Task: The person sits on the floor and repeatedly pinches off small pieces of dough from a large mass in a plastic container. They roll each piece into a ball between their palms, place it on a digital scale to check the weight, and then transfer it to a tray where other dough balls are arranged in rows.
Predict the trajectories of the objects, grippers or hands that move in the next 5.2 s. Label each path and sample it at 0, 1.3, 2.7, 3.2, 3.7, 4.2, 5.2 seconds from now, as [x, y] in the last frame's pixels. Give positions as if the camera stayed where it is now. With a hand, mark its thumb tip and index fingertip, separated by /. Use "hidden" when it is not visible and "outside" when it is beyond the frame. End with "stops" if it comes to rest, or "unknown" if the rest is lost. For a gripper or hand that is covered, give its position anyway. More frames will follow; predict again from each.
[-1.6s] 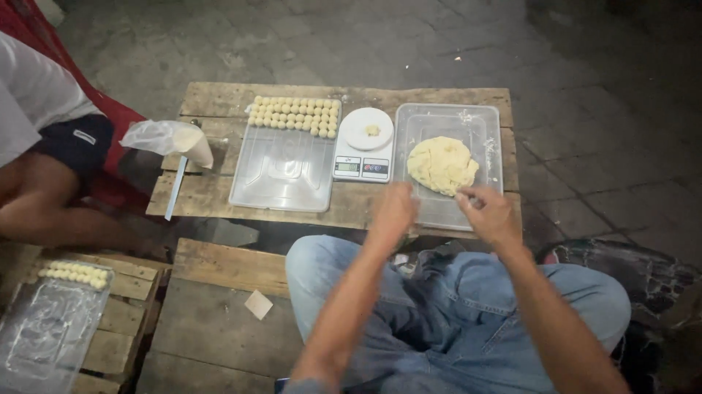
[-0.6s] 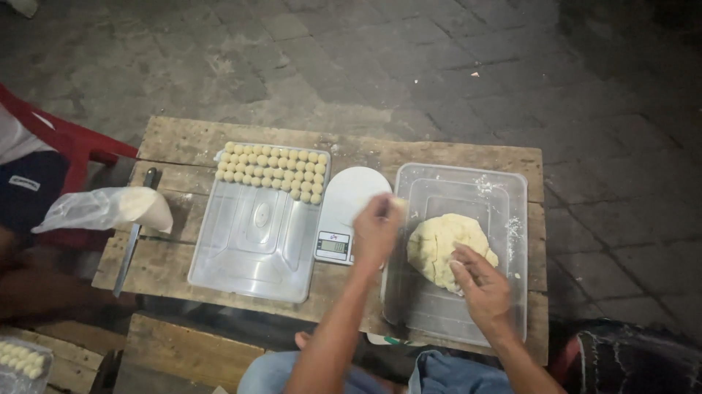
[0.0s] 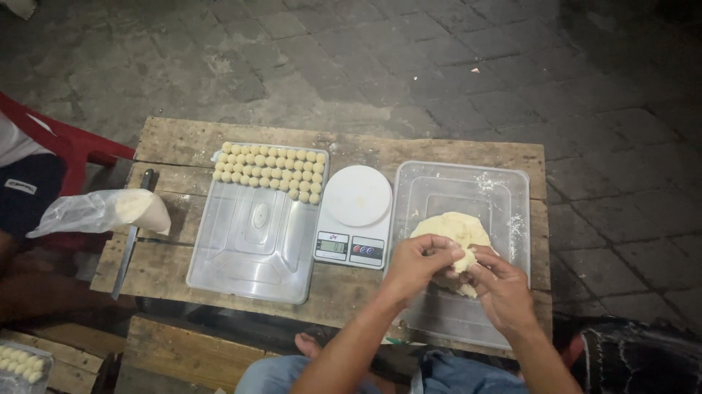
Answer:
small dough ball: [464, 259] [479, 252] hidden hidden hidden hidden [279, 194]
left hand: [461, 253]/[458, 250] [471, 247]/[475, 240] [443, 247]/[482, 242] [465, 280]/[455, 270] [482, 290]/[492, 279] [441, 232]/[467, 238] [288, 194]/[281, 184]
right hand: [471, 269]/[469, 253] [481, 259]/[487, 245] [446, 310]/[453, 266] [457, 295]/[461, 263] [463, 295]/[470, 244] [439, 310]/[440, 258] [501, 258]/[493, 227]

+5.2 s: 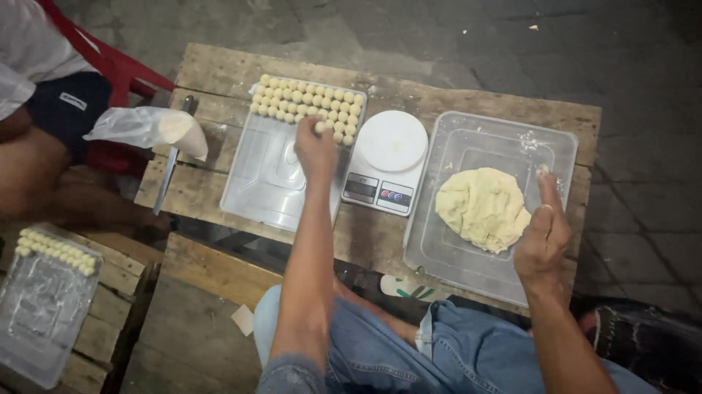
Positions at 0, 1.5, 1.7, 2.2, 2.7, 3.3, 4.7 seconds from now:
small dough ball: hidden hidden hidden hidden [523, 217] [542, 218] [397, 142]
left hand: [327, 130]/[322, 119] [313, 136]/[313, 128] [312, 140]/[307, 126] [463, 263]/[473, 244] [490, 262]/[511, 227] [498, 266]/[507, 226] [384, 141]/[374, 124]
right hand: [545, 209]/[541, 178] [537, 203]/[536, 178] [531, 200]/[546, 180] [539, 215]/[540, 205] [521, 224]/[526, 208] [531, 222]/[542, 203] [515, 200]/[505, 189]

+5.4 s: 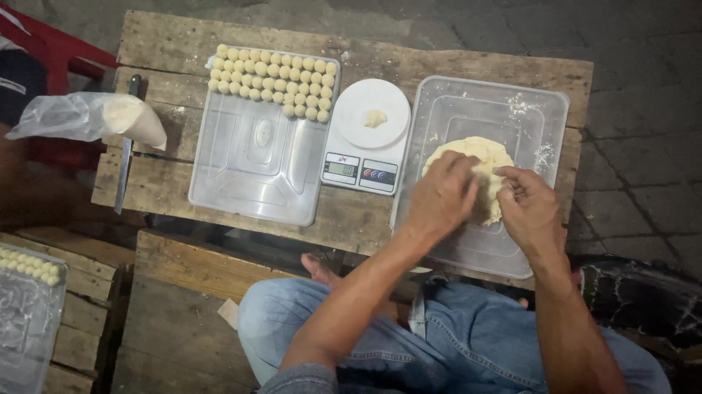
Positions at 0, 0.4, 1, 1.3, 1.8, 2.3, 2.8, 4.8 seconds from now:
small dough ball: [375, 118] [377, 117] [486, 170] [497, 179] [500, 176] hidden hidden hidden
left hand: [474, 179]/[477, 162] [378, 128]/[362, 109] [481, 176]/[482, 160] [488, 182]/[489, 163] [501, 187]/[501, 186] [485, 162]/[498, 157] [467, 189]/[483, 156] [482, 171]/[515, 177]
right hand: [507, 190]/[497, 172] [495, 189]/[489, 174] [496, 178]/[500, 164] [508, 182]/[508, 173] [502, 185]/[510, 173] [473, 197]/[483, 181] [465, 237]/[464, 182] [498, 221]/[506, 168]

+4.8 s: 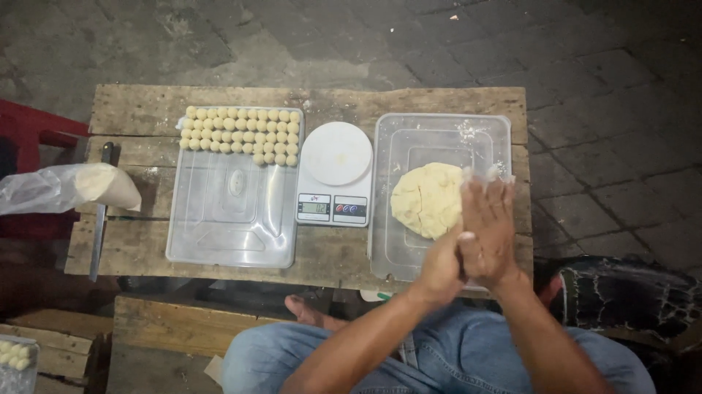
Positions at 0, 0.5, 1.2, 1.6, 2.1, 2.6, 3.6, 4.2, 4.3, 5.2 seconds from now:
small dough ball: hidden hidden [444, 221] [372, 166] [238, 158] [242, 162] stops
left hand: [435, 196]/[466, 198] [454, 214]/[469, 210] [446, 204]/[460, 194] [386, 164]/[379, 157] [241, 163]/[233, 148] [248, 175]/[233, 162] [256, 160]/[234, 145] [444, 283]/[454, 260] [446, 289]/[458, 265] [452, 288]/[457, 275]
right hand: [457, 241]/[455, 192] [450, 232]/[453, 187] [508, 214]/[485, 166] [510, 195]/[493, 163] [497, 191]/[480, 165] [494, 192]/[479, 168] [478, 189]/[478, 179] [470, 219]/[473, 192] [472, 223]/[471, 195] [468, 225]/[471, 211]

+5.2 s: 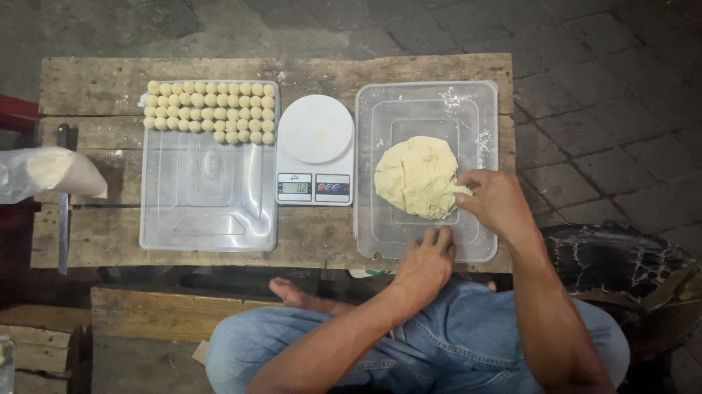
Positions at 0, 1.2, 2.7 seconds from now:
small dough piece: [462, 190] [460, 192] [434, 215]
left hand: [441, 263]/[446, 250] [448, 230]/[438, 216] [435, 214]/[438, 194]
right hand: [457, 199]/[460, 184] [461, 200]/[464, 184] [436, 222]/[435, 206]

